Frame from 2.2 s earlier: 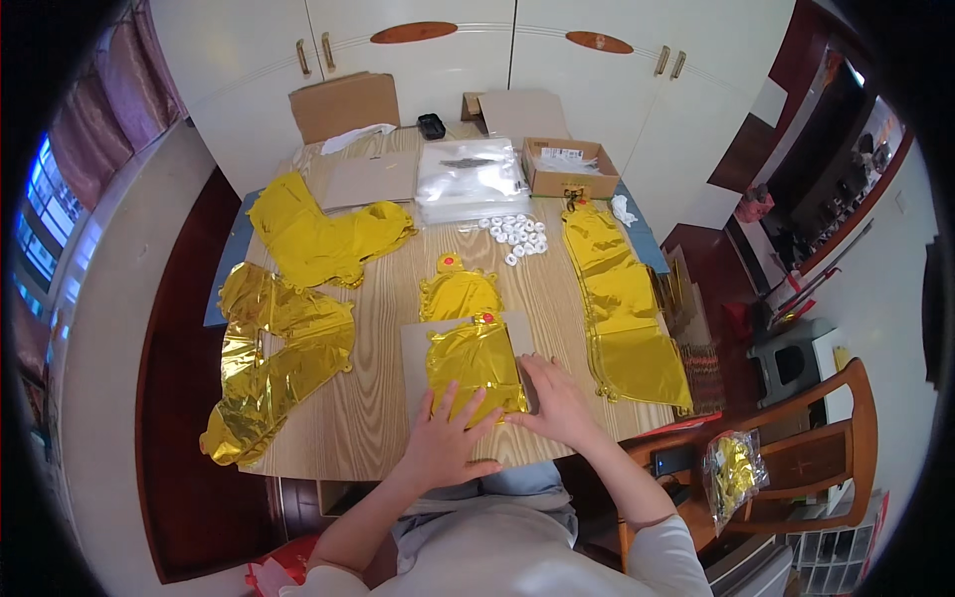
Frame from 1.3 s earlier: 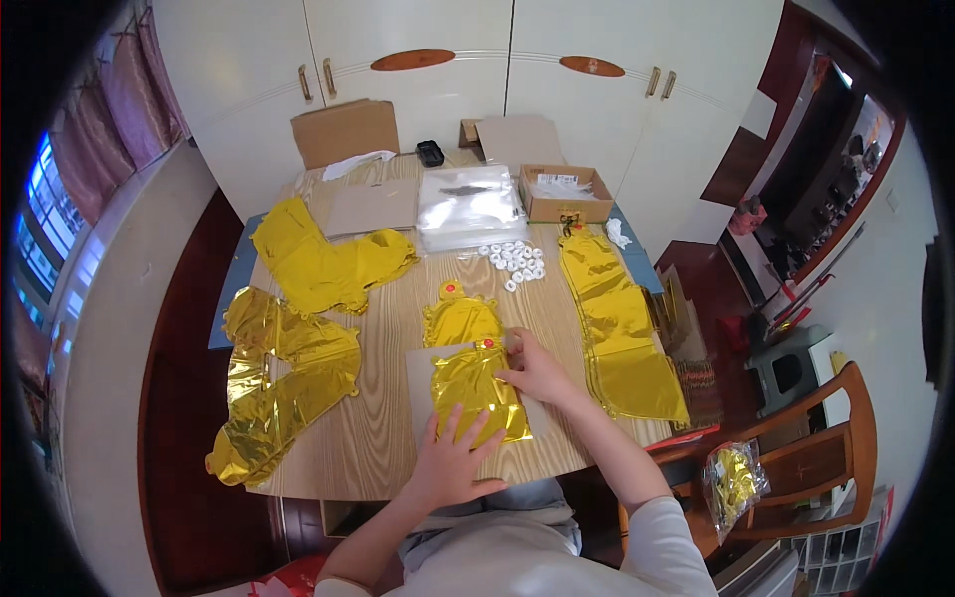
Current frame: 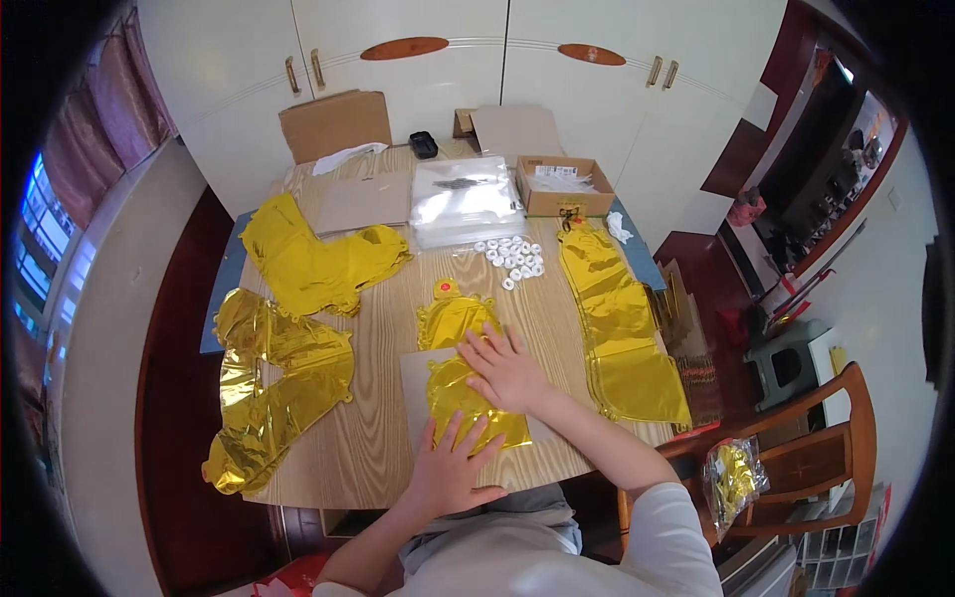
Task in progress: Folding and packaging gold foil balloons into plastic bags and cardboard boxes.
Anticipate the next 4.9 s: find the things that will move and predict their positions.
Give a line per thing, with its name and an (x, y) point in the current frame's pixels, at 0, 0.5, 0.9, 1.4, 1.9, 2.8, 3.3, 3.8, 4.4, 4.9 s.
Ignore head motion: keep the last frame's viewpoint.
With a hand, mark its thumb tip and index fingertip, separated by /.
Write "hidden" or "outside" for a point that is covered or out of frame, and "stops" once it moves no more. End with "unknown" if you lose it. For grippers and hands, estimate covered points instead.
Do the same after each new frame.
folded gold foil balloons: (469, 376) (470, 377) (472, 379) (477, 399) (478, 392) (477, 379) (477, 379) (475, 367) (474, 358) (473, 354)
printed FALL card with grey back: (467, 403) (467, 403) (467, 403) (482, 410) (577, 298) (478, 475) (481, 463) (483, 457) (487, 445) (485, 440)
right hand: (472, 381)/(466, 344) (484, 320)/(488, 290) (504, 335)/(509, 329) (506, 335)/(519, 337) (608, 264)/(626, 270) (512, 530)/(532, 528) (517, 457)/(518, 444) (507, 375)/(506, 345) (506, 367)/(504, 338) (498, 362)/(500, 340)

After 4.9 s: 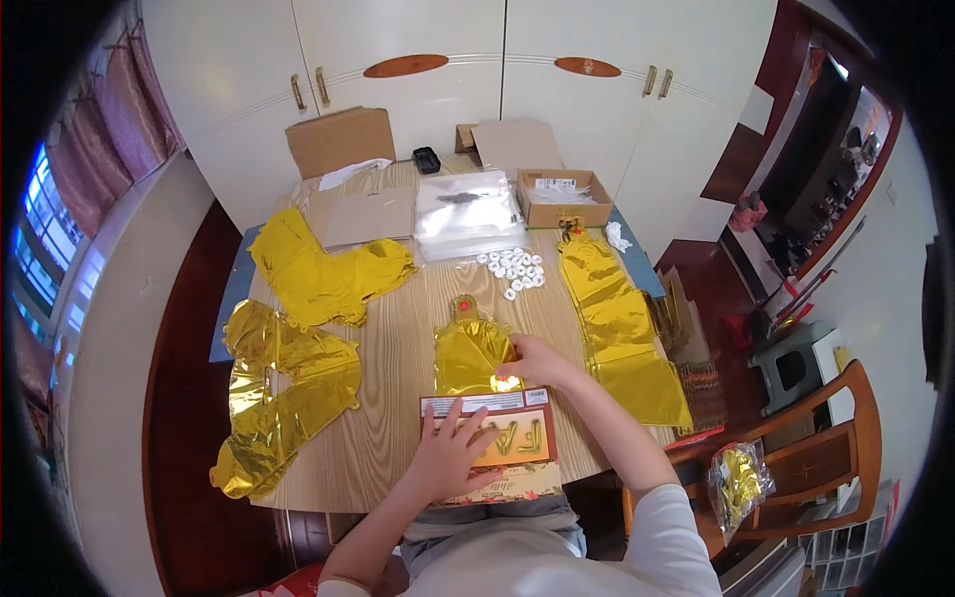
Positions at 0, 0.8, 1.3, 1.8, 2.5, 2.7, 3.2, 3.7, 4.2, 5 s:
folded gold foil balloons: (476, 363) (464, 378) (463, 380) (465, 381) (465, 395) (465, 383) (464, 379) (464, 389) (462, 381) (460, 397)
printed FALL card with grey back: (488, 445) (487, 462) stops
left hand: (499, 474)/(494, 433) (501, 491)/(495, 446) stops
right hand: (500, 370)/(502, 348) (497, 393)/(499, 378) (493, 385)/(493, 376) (495, 382)/(491, 370) (502, 404)/(500, 398) (503, 405)/(502, 396) (499, 402)/(499, 387) (500, 408)/(499, 392) (497, 403)/(497, 388) (500, 414)/(492, 403)

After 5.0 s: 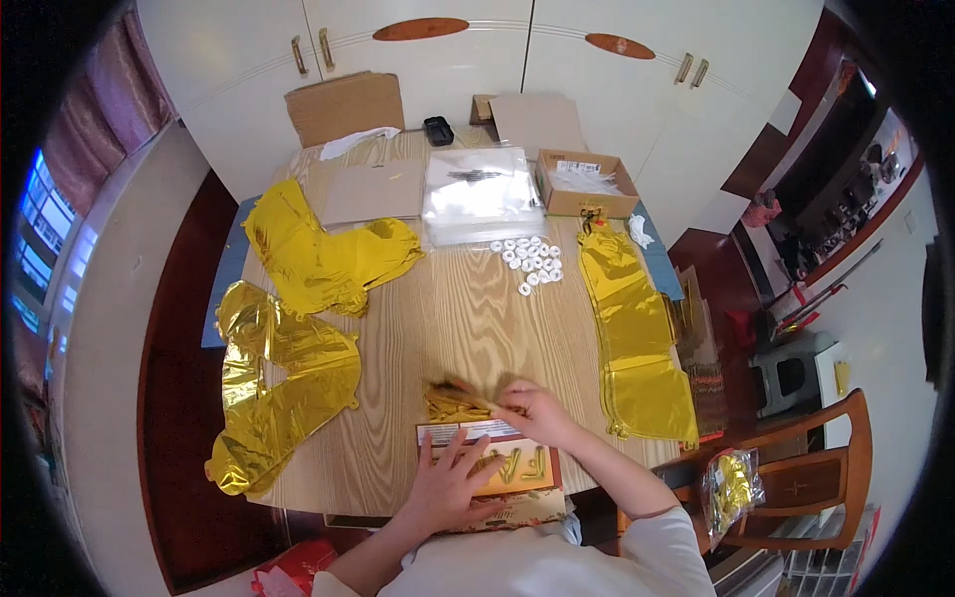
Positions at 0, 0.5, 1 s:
folded gold foil balloons: (466, 401) (477, 462) (480, 465)
left hand: (502, 505)/(500, 460) (502, 503)/(494, 451) (457, 450)/(462, 414)
right hand: (506, 418)/(499, 407) (525, 444)/(502, 436) (522, 445)/(501, 438)

